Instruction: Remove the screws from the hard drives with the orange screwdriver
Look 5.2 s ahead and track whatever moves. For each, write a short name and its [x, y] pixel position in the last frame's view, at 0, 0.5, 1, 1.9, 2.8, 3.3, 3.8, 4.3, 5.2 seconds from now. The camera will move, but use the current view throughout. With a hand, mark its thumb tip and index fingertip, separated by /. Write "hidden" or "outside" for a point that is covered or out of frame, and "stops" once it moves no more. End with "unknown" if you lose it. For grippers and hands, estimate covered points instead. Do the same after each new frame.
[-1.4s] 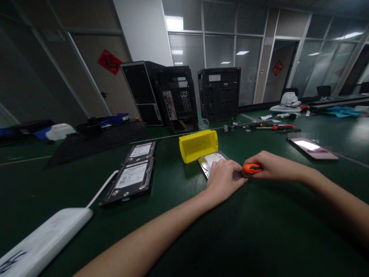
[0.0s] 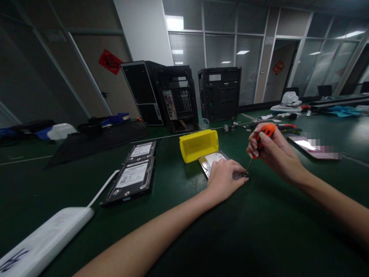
right hand: [261, 137]/[256, 134] [261, 137]/[256, 133] [261, 136]/[256, 130] [253, 143]/[251, 130] [254, 142]/[254, 131] [254, 142]/[253, 129] [256, 141]/[252, 122] [255, 141]/[256, 116] [250, 140]/[254, 117]

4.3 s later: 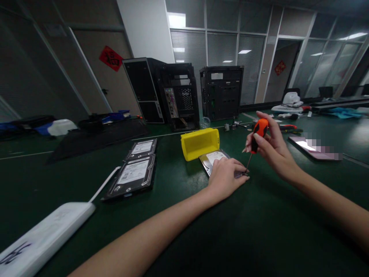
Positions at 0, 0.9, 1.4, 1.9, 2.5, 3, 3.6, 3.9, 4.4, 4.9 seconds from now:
orange and black screwdriver: [256, 143] [254, 143] [254, 143] [251, 143] [248, 141] [251, 141] [253, 142] [251, 142] [254, 143] [251, 142]
right hand: [257, 140]/[259, 114] [253, 139]/[257, 116] [254, 138]/[257, 119] [246, 139]/[255, 118] [250, 127]/[244, 111] [249, 131]/[249, 117] [248, 133]/[253, 116] [255, 129]/[250, 117] [249, 132]/[255, 119] [255, 127]/[249, 116]

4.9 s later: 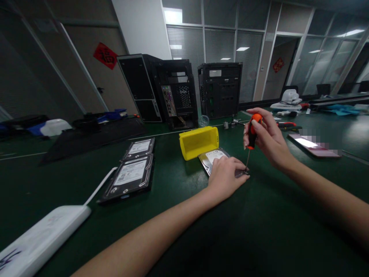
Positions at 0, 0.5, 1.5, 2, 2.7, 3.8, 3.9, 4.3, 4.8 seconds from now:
right hand: [256, 125]/[250, 113] [248, 132]/[250, 117] [256, 124]/[254, 115] [257, 123]/[256, 118] [260, 121]/[256, 115] [259, 122]/[260, 118] [258, 122]/[260, 115] [266, 115]/[258, 115] [260, 121]/[260, 115]

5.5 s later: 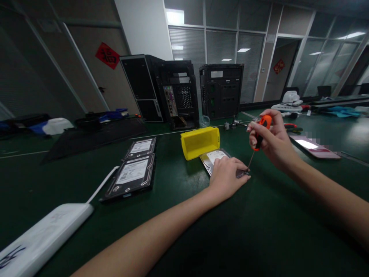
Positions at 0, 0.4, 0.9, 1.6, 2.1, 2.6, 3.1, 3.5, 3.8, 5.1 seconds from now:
right hand: [256, 127]/[261, 115] [268, 117]/[256, 116] [266, 118]/[260, 117] [268, 117]/[261, 122] [262, 121]/[264, 121] [269, 116]/[254, 122] [265, 118]/[258, 126] [260, 120]/[254, 125] [257, 124]/[257, 123] [267, 116]/[252, 126]

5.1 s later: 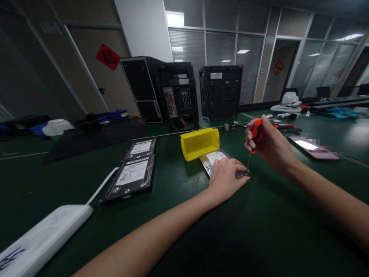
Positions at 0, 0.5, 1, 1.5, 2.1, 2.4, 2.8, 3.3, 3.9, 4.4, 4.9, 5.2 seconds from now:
right hand: [265, 117]/[251, 127] [257, 124]/[255, 125] [265, 118]/[254, 127] [261, 121]/[254, 122] [264, 119]/[256, 127] [260, 120]/[256, 129] [261, 121]/[260, 130] [276, 114]/[255, 131] [264, 120]/[257, 130] [270, 117]/[249, 128] [258, 123]/[254, 129] [267, 120]/[253, 126]

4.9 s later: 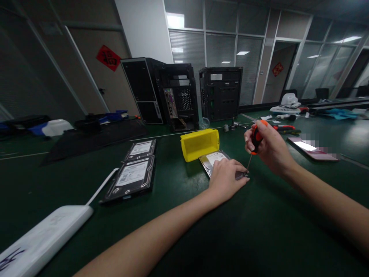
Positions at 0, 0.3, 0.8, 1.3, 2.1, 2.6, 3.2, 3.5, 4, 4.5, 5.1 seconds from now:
orange and black screwdriver: [255, 144] [257, 142] [255, 143] [257, 142] [256, 144] [257, 144] [271, 140] [261, 141] [248, 145] [236, 155] [243, 214]
hard drive with white label: [220, 165] [220, 165] [220, 165] [219, 165] [219, 165] [219, 165] [220, 165] [219, 164] [225, 170] [222, 171] [220, 229]
left hand: [249, 178]/[249, 174] [249, 178]/[249, 174] [249, 179]/[249, 174] [249, 179]/[249, 174] [249, 179]/[249, 174] [249, 179]/[249, 174] [249, 178]/[249, 174] [248, 179]/[249, 174] [226, 157]/[230, 157] [209, 160]/[207, 153] [207, 205]/[208, 186]
right hand: [258, 124]/[254, 130] [267, 121]/[252, 128] [264, 122]/[252, 130] [261, 122]/[254, 127] [258, 125]/[255, 131] [253, 129]/[254, 131] [285, 114]/[269, 127] [268, 122]/[257, 132] [239, 148]/[243, 139] [226, 162]/[228, 150] [231, 253]/[228, 201]

